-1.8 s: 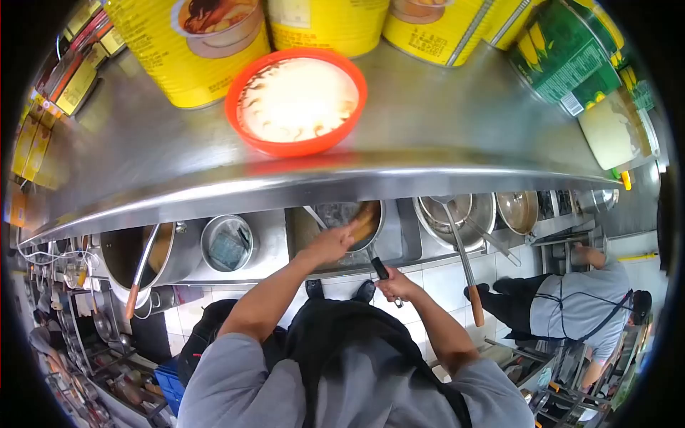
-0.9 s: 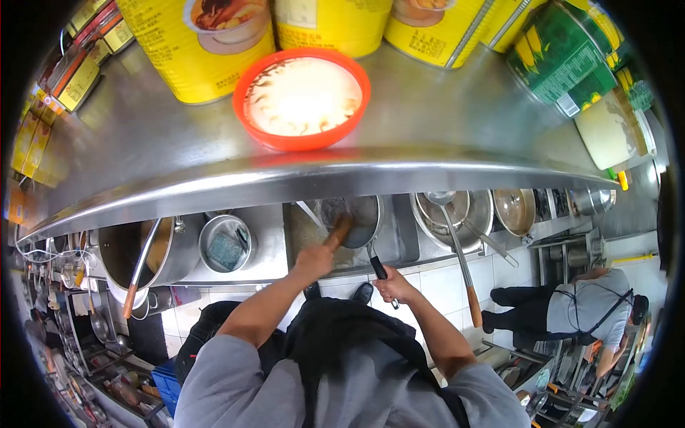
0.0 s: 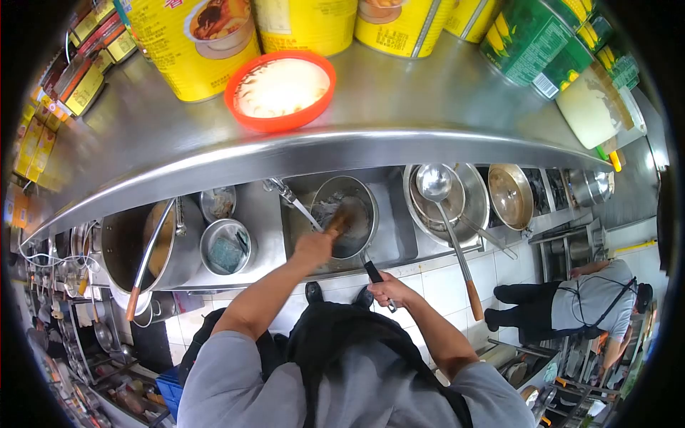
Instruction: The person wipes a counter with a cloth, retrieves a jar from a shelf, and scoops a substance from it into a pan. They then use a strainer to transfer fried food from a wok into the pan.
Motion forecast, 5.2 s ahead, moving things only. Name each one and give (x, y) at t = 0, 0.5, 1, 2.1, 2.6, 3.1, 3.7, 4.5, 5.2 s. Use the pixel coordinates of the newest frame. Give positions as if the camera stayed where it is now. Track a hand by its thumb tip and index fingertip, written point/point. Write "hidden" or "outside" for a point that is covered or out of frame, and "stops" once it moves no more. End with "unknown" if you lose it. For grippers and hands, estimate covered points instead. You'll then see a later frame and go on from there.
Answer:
gray frying pan with black handle: (345, 216) (341, 221) (348, 219) (348, 228) (347, 231) (349, 230) (345, 228) (339, 234) (338, 251)
bamboo scrubbing brush: (338, 224) (353, 238) (328, 235) (316, 216) (304, 222) (324, 226) (281, 214) (253, 230) (253, 230)
left hand: (332, 245)/(334, 238) (335, 251)/(347, 237) (314, 255)/(324, 243) (308, 247)/(313, 227) (315, 251)/(318, 237) (327, 249)/(329, 232) (304, 236)/(307, 215) (312, 237)/(309, 220) (348, 231)/(352, 224)

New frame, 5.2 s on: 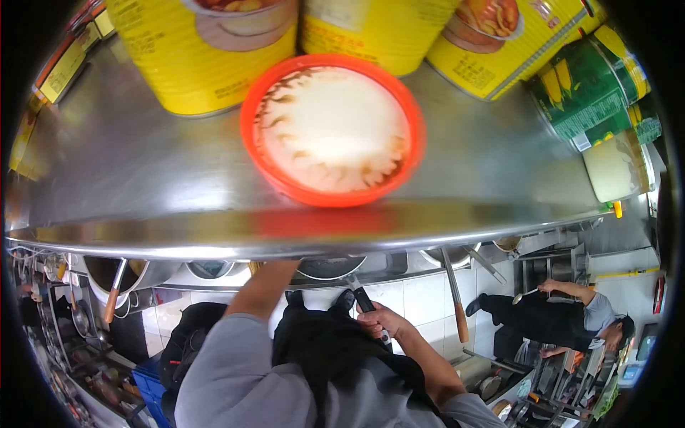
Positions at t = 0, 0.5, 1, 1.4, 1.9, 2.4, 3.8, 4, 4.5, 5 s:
gray frying pan with black handle: (331, 265) (336, 267) (329, 264) (351, 248) (370, 238) (418, 238) (552, 309) (560, 297) (562, 240) (548, 217)
steel ladle with wooden handle: (452, 281) (452, 281) (452, 281) (452, 281) (452, 281) (452, 281) (548, 316) (559, 303) (568, 251) (549, 221)
left hand: (340, 242)/(344, 234) (367, 264)/(364, 263) (350, 231)/(357, 225) (318, 239)/(321, 234) (267, 176)/(277, 177) (286, 202)/(290, 203) (529, 331)/(528, 328) (545, 316)/(542, 315) (559, 272)/(555, 269) (539, 249)/(538, 249)
right hand: (362, 318)/(369, 314) (368, 312)/(377, 308) (350, 317)/(357, 312) (367, 314)/(374, 308) (388, 322)/(394, 316) (402, 366)/(403, 357) (534, 344)/(534, 346) (544, 329)/(544, 332) (559, 274)/(559, 274) (553, 256)/(553, 254)

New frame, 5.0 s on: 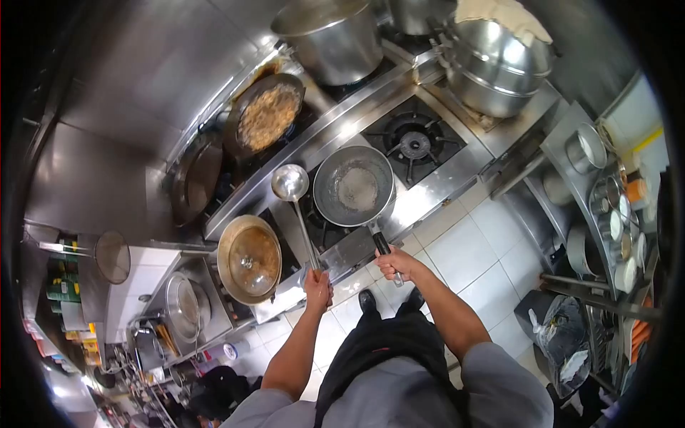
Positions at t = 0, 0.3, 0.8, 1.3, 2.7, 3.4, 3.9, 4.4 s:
gray frying pan with black handle: (354, 186) (328, 195) (330, 195) (329, 195) hidden (328, 187) stops
gray cloth: (307, 274) (307, 274) (297, 217) (356, 199) hidden (399, 189) stops
bamboo basket of round white buns: hidden hidden hidden hidden outside (493, 426) (537, 250) (501, 119)
left hand: (328, 271)/(324, 274) (327, 268)/(324, 267) (293, 232)/(291, 215) (352, 210)/(355, 202) (461, 355)/(473, 351) (494, 379)/(499, 374) (526, 216)/(521, 209) (470, 120)/(462, 123)
right hand: (377, 264)/(383, 256) (364, 262)/(370, 256) (367, 245)/(375, 255) (370, 246)/(380, 249) outside outside (539, 295)/(553, 278) (515, 12)/(513, 1)

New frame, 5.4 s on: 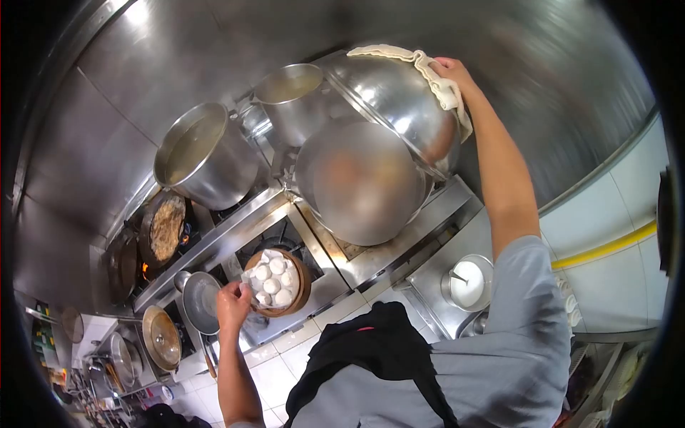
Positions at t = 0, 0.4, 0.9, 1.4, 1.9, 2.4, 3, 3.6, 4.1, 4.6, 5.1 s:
bamboo basket of round white buns: (275, 281) (314, 158) (350, 146) hidden hidden hidden hidden hidden hidden hidden hidden
domed steel steamer lid: (394, 105) (393, 103) (384, 106) (381, 108) (372, 121) (365, 176) (374, 162) stops
cream towel: (428, 73) (431, 71) (425, 71) (418, 71) (405, 77) (350, 142) (362, 136) stops
wire mesh strainer: hidden hidden hidden hidden hidden (123, 358) (123, 358) (123, 358) (120, 357) (119, 301) (150, 229)
left hand: (248, 287)/(248, 290) (284, 157)/(277, 165) (341, 128)/(336, 126) (379, 128)/(376, 116) (339, 142)/(334, 135) (242, 377)/(243, 375) (240, 406)/(241, 403) (170, 400)/(176, 402) (135, 383)/(136, 386) (134, 366)/(137, 364) (144, 286)/(141, 282)
right hand: (429, 62)/(427, 66) (432, 62)/(429, 67) (437, 60)/(433, 66) (435, 62)/(431, 67) (427, 68)/(429, 63) (353, 124)/(357, 109) (296, 354)/(294, 347) (302, 337)/(305, 335) (294, 384)/(299, 383) (299, 396)/(301, 396) (314, 393)/(315, 391)

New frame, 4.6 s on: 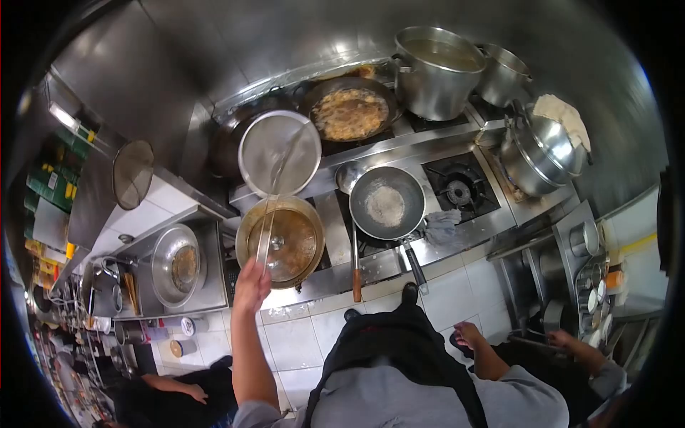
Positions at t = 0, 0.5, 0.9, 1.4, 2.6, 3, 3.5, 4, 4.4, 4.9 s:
wire mesh strainer: (279, 153) (362, 94) (366, 84) (367, 98) (355, 86) (333, 80) (330, 73) (342, 93) (353, 76) (316, 84)
left hand: (261, 263)/(268, 260) (340, 147)/(334, 141) (342, 138)/(337, 132) (329, 149)/(327, 141) (328, 145)/(324, 141) (313, 141)/(308, 137) (315, 126)/(311, 122) (316, 132)/(315, 131) (335, 126)/(329, 117) (299, 123)/(294, 118)
right hand: (456, 327)/(455, 328) (466, 325)/(463, 325) (483, 323)/(480, 322) (481, 312)/(479, 310) (446, 318)/(445, 318) (394, 281)/(398, 274) (406, 280)/(415, 272) (461, 308)/(459, 309) (463, 309)/(462, 307) (468, 321)/(467, 320)

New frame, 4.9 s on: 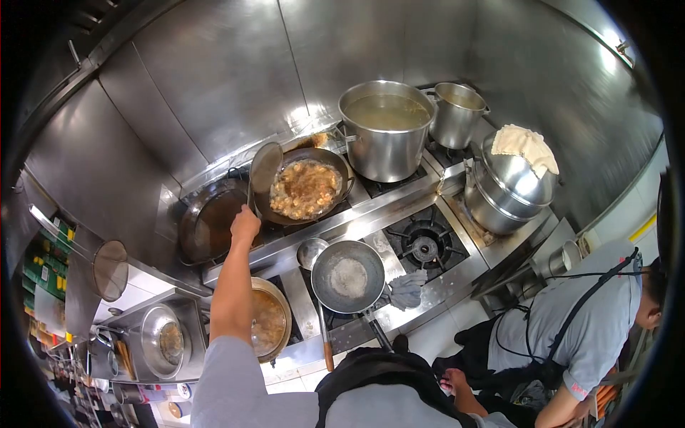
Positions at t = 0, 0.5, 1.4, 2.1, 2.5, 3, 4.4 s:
wire mesh strainer: (265, 167) (296, 186) (282, 164) (273, 170) (279, 181) (284, 193) (294, 182)
left hand: (250, 215)/(246, 210) (285, 226)/(287, 224) (263, 223)/(257, 216) (259, 236)/(254, 229) (265, 233)/(260, 226) (275, 234)/(279, 234) (256, 227)/(253, 220)
right hand: (449, 372)/(448, 371) (448, 367)/(446, 366) (452, 360)/(450, 359) (450, 359)/(448, 358) (447, 362)/(446, 361) (446, 368)/(445, 368) (437, 354)/(435, 354)

